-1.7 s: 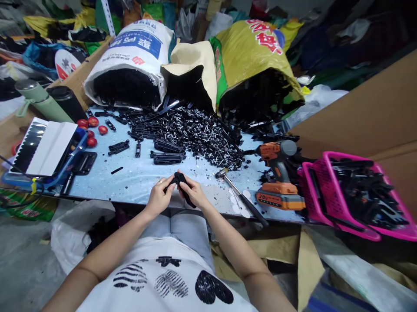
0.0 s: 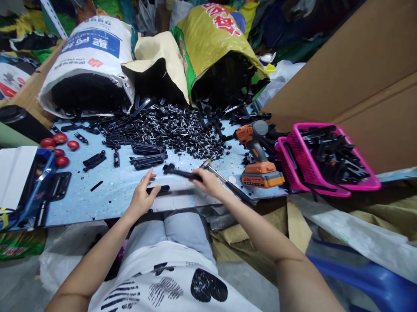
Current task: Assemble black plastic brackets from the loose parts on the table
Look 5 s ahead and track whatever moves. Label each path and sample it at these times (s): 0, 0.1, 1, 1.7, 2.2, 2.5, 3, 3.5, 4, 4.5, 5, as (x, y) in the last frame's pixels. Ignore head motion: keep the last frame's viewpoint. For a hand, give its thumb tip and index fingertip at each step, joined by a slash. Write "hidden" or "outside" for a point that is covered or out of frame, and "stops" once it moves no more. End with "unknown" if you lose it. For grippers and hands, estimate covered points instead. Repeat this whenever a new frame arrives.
small hammer with black grip: (226, 182) (226, 182) (226, 182) (226, 182) (226, 182) (226, 182) (219, 179) (198, 186) (225, 172) (235, 183) (235, 183)
black plastic bracket channel: (158, 189) (154, 191) (150, 196) (151, 194) (149, 191) (148, 190) (148, 190) (148, 190) (152, 192) (151, 196) (165, 189)
long black plastic bracket arm: (182, 173) (178, 193) (172, 196) (173, 194) (172, 187) (171, 188) (178, 189) (175, 188) (178, 192) (172, 195) (184, 192)
left hand: (158, 186)/(155, 170) (163, 184)/(162, 174) (169, 201)/(163, 184) (169, 200)/(164, 183) (150, 171)/(149, 167) (147, 187)/(147, 183) (201, 215)/(194, 190) (201, 220)/(191, 189) (149, 190)/(147, 185) (169, 202)/(166, 187) (182, 155)/(180, 151)
right hand: (192, 180)/(191, 174) (183, 197)/(181, 190) (179, 198)/(181, 194) (179, 197)/(183, 191) (176, 189)/(181, 185) (174, 189)/(180, 187) (211, 179)/(215, 174) (201, 193)/(196, 197) (213, 178)/(216, 171) (174, 197)/(179, 191) (189, 188)/(190, 183)

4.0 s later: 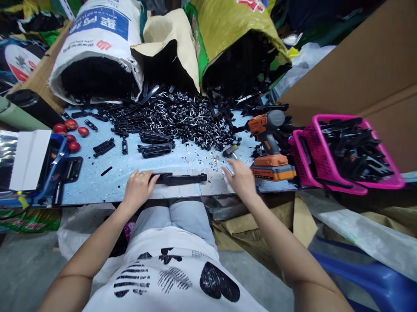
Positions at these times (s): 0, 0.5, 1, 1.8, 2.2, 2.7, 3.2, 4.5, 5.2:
small hammer with black grip: (235, 160) (247, 170) stops
black plastic bracket channel: (160, 179) (158, 182) (172, 176) (172, 176) (172, 176) (173, 179) (172, 178) (168, 180) (168, 181)
left hand: (157, 176)/(155, 172) (176, 189)/(173, 174) (190, 143)/(188, 140) (152, 176)/(151, 172) (156, 181)/(160, 174) (179, 186)/(180, 174) (185, 186)/(181, 174) (185, 185)/(179, 173) (184, 187)/(178, 175)
right hand: (221, 167)/(224, 161) (182, 183)/(186, 179) (196, 177)/(197, 172) (196, 154)/(193, 152) (188, 171)/(185, 171) (188, 177)/(182, 172) (191, 183)/(185, 172) (190, 182)/(196, 177) (191, 184)/(197, 179)

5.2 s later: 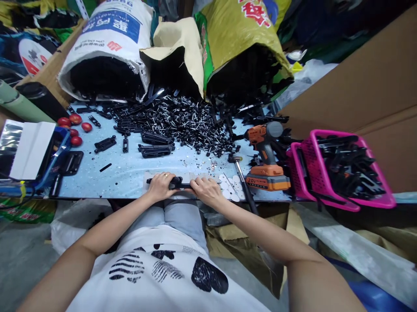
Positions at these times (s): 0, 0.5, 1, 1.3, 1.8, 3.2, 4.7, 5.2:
black plastic bracket channel: (166, 182) (168, 181) (172, 180) (169, 187) (174, 238) (155, 160) stops
long black plastic bracket arm: (186, 185) (189, 183) (189, 182) (185, 190) (185, 242) hidden hidden hidden
short black plastic link: hidden hidden hidden hidden hidden (110, 142) (158, 174) (161, 172)
black plastic bracket channel: hidden hidden hidden hidden hidden (154, 95) (173, 178) (171, 170)
left hand: (181, 188)/(176, 177) (182, 188)/(178, 176) (175, 187)/(175, 175) (170, 183)/(163, 186) unknown
right hand: (187, 186)/(195, 182) (186, 187)/(183, 176) (188, 187)/(195, 177) (188, 205)/(198, 190) (146, 214)/(148, 204) (154, 96)/(156, 94) (166, 173)/(162, 162) (166, 176)/(163, 160)

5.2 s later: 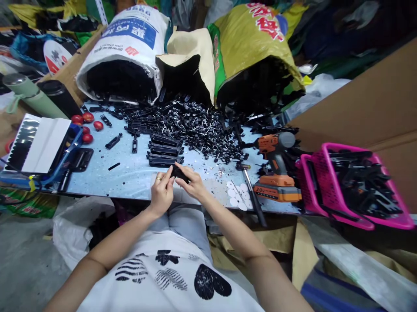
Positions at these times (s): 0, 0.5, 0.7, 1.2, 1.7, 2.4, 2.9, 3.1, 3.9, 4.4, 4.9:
short black plastic link: (171, 175) (169, 171) (170, 169) hidden hidden hidden hidden hidden (162, 194) stops
black plastic bracket channel: (180, 174) (174, 170) (175, 169) (174, 189) (167, 185) (164, 184) (161, 184) (161, 185) (171, 185) stops
long black plastic bracket arm: hidden hidden hidden hidden (231, 133) (187, 191) (185, 189) (184, 188) (195, 192) stops
left hand: (172, 179)/(173, 166) (166, 174)/(170, 163) (168, 172)/(172, 163) (168, 189)/(175, 181) (169, 185)/(173, 178) (182, 190)/(181, 180) (181, 195)/(178, 179) (181, 193)/(178, 182) (193, 150)/(194, 151) (151, 178)/(153, 176) (152, 180)/(155, 182)
right hand: (177, 180)/(174, 163) (174, 177)/(175, 159) (173, 176)/(174, 159) (233, 132)/(238, 129) (227, 143)/(231, 141) (192, 197)/(197, 193) (192, 192)/(194, 188) (193, 190)/(194, 186) (207, 160)/(208, 157) (191, 179)/(192, 179) (185, 187)/(183, 187)

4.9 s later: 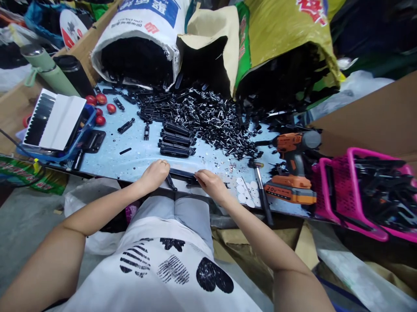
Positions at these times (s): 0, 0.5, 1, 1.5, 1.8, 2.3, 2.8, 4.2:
black plastic bracket channel: (182, 176) (184, 177) (185, 178) (186, 235) (198, 224) (177, 158) (170, 163) (170, 163)
long black plastic bracket arm: (205, 184) (204, 184) (203, 182) (211, 248) (214, 230) hidden hidden hidden
short black plastic link: (126, 126) (126, 126) (126, 126) (126, 126) (126, 126) (126, 126) (126, 126) (176, 173)
left hand: (164, 168)/(166, 170) (191, 188)/(191, 174) (188, 186)/(189, 174) (188, 227)/(186, 222) (185, 229)/(201, 201) (182, 166)/(185, 150) (162, 140)/(159, 128) (175, 177)/(178, 168)
right hand: (197, 177)/(194, 178) (196, 188)/(195, 176) (200, 186)/(206, 178) (216, 255)/(211, 226) (176, 185)/(177, 174) (189, 111)/(191, 103) (179, 96)/(173, 96) (200, 172)/(205, 163)

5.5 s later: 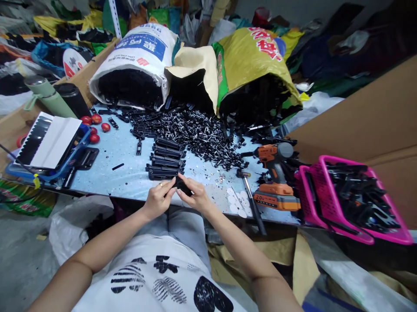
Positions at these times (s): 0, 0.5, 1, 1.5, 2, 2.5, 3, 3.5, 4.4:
short black plastic link: (175, 184) (177, 181) (167, 184) (175, 182) (176, 186) (176, 180) (171, 182) (165, 193) hidden
black plastic bracket channel: (184, 186) (181, 183) (179, 177) (184, 183) (181, 188) (181, 181) (183, 205) (180, 191) (169, 186)
long black plastic bracket arm: hidden hidden hidden hidden hidden hidden hidden (230, 132) (203, 178)
left hand: (173, 190)/(178, 179) (172, 184)/(177, 173) (165, 182)/(175, 189) (176, 187)/(177, 171) (172, 190)/(175, 171) (172, 185)/(177, 168) (172, 186)/(170, 175) (168, 195)/(164, 182) (187, 187)/(192, 179)
right hand: (180, 192)/(178, 174) (178, 189)/(183, 169) (184, 188)/(183, 165) (182, 190)/(182, 168) (178, 194)/(182, 169) (178, 191)/(180, 166) (178, 186)/(173, 175) (226, 137)/(235, 134) (224, 172)/(218, 162)

